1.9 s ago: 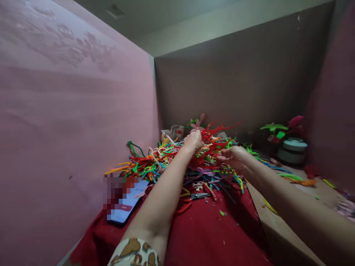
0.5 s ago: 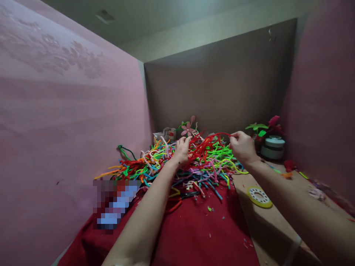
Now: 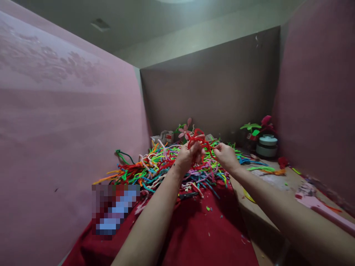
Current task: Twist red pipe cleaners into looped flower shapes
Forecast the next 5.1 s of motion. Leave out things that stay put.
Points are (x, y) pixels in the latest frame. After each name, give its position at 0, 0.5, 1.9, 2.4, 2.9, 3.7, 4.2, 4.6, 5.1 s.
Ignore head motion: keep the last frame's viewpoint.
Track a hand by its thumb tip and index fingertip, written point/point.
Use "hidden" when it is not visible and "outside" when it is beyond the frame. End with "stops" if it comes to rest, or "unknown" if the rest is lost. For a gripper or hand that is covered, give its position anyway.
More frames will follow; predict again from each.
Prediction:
red pipe cleaner: (204, 143) (245, 128) (230, 170) (239, 172) (213, 163) (230, 175) (232, 176) (231, 170) (226, 164)
left hand: (200, 142)/(205, 138) (171, 139)/(175, 144) (228, 179)/(224, 186) (233, 184)/(226, 191) (214, 169)/(214, 177) (227, 191)/(223, 198) (220, 189)/(215, 194) (217, 181)/(212, 188) (203, 168)/(204, 174)
right hand: (217, 150)/(214, 151) (235, 145)/(232, 146) (234, 148)/(231, 154) (253, 144)/(250, 146) (236, 153)/(236, 154) (240, 152)/(239, 153) (256, 153)/(264, 152) (252, 150)/(257, 149) (230, 162)/(231, 162)

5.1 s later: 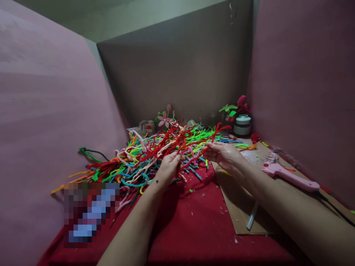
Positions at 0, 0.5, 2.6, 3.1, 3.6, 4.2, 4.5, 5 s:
red pipe cleaner: (204, 148) (201, 152) (184, 162) (183, 162) (184, 156) (182, 165) (183, 163) (185, 158)
left hand: (182, 155)/(184, 160) (172, 160)/(171, 156) (180, 153)/(185, 159) (182, 154)/(185, 160) (189, 162)/(191, 164) (181, 153)/(179, 158) (182, 153)/(179, 159) (188, 159)/(185, 163)
right hand: (208, 145)/(209, 144) (205, 147)/(207, 146) (192, 171)/(190, 172) (190, 171)/(190, 171) unknown

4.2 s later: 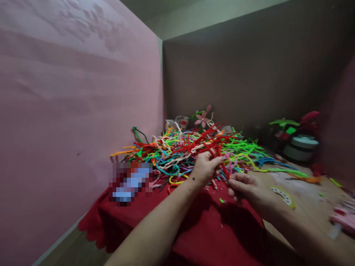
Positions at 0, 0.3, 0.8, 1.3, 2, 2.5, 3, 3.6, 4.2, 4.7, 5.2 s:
red pipe cleaner: (224, 168) (226, 167) (228, 163) (232, 162) (236, 164) (239, 170) (240, 166) (239, 164) (234, 168) (235, 173) (235, 172)
left hand: (227, 156)/(221, 161) (227, 157)/(221, 161) (233, 165)/(226, 168) (237, 169)/(232, 172) (237, 170)/(241, 171) (235, 175)/(232, 177) (238, 165)/(235, 165) (241, 169)/(234, 174) (234, 166)/(228, 173) (236, 171)/(231, 178) (236, 169)/(234, 176)
right hand: (227, 181)/(232, 189) (229, 180)/(230, 183) (232, 180)/(232, 178) (235, 175)/(234, 177) (239, 173)/(238, 176) (236, 176)/(237, 184) (244, 170)/(242, 177) (241, 174)/(238, 179) (236, 174)/(234, 177) (239, 172)/(238, 180) (234, 176)/(236, 182)

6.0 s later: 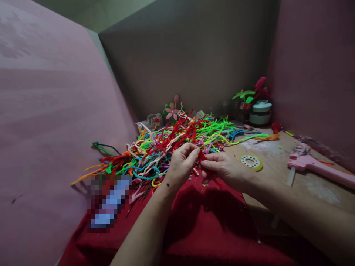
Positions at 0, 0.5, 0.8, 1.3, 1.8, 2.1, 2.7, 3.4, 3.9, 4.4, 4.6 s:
red pipe cleaner: (201, 156) (202, 157) (200, 158) (201, 160) (202, 166) (204, 168) (205, 174) (217, 157) (210, 151) stops
left hand: (200, 150)/(199, 155) (201, 154)/(203, 154) (199, 151)/(199, 156) (202, 150)/(199, 162) (204, 152)/(197, 162) (207, 154)/(202, 161) (206, 153)/(202, 160) (214, 168)/(225, 164) (206, 156)/(208, 154) (204, 158)/(207, 159) (204, 160)/(206, 162)
right hand: (200, 163)/(203, 171) (202, 167)/(207, 173) (199, 165)/(205, 174) (198, 166)/(200, 173) (202, 160)/(198, 168) (200, 164)/(202, 168) (200, 166)/(205, 172) (212, 149)/(216, 150) (210, 151)/(214, 156) (210, 157)/(212, 160) (210, 157)/(208, 160)

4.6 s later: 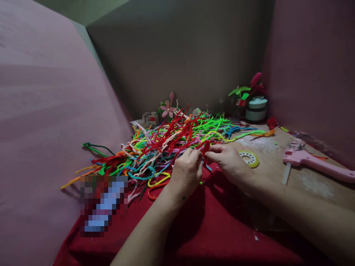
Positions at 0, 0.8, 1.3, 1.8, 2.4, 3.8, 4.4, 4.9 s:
left hand: (200, 158)/(203, 160) (201, 160)/(205, 153) (198, 158)/(201, 149) (201, 150)/(196, 150) (204, 157)/(198, 162) (196, 169)/(203, 170) (205, 156)/(203, 160) (201, 151)/(198, 152)
right hand: (206, 155)/(204, 158) (207, 158)/(204, 161) (206, 159)/(196, 156) (206, 156)/(202, 155) (201, 160)/(201, 160) (208, 145)/(211, 143) (207, 145)/(209, 144) (201, 159)/(202, 160)

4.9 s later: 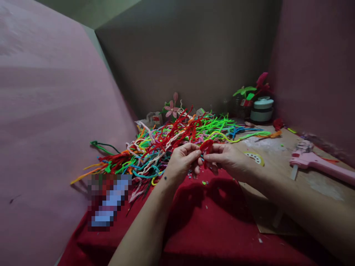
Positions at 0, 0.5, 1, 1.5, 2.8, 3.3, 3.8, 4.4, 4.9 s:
left hand: (204, 151)/(201, 152) (204, 154)/(201, 154) (205, 153)/(201, 154) (205, 154)/(203, 156) (204, 154)/(204, 156) (205, 153)/(203, 156) (210, 156)/(203, 158) (206, 158)/(206, 157) (202, 157)/(205, 157)
right hand: (205, 159)/(205, 161) (209, 146)/(213, 145) (213, 150)/(210, 148) (216, 150)/(213, 152) (208, 152)/(207, 150) (208, 151)/(207, 150) (208, 153)/(205, 151) (210, 155)/(207, 157) (210, 156)/(207, 157)

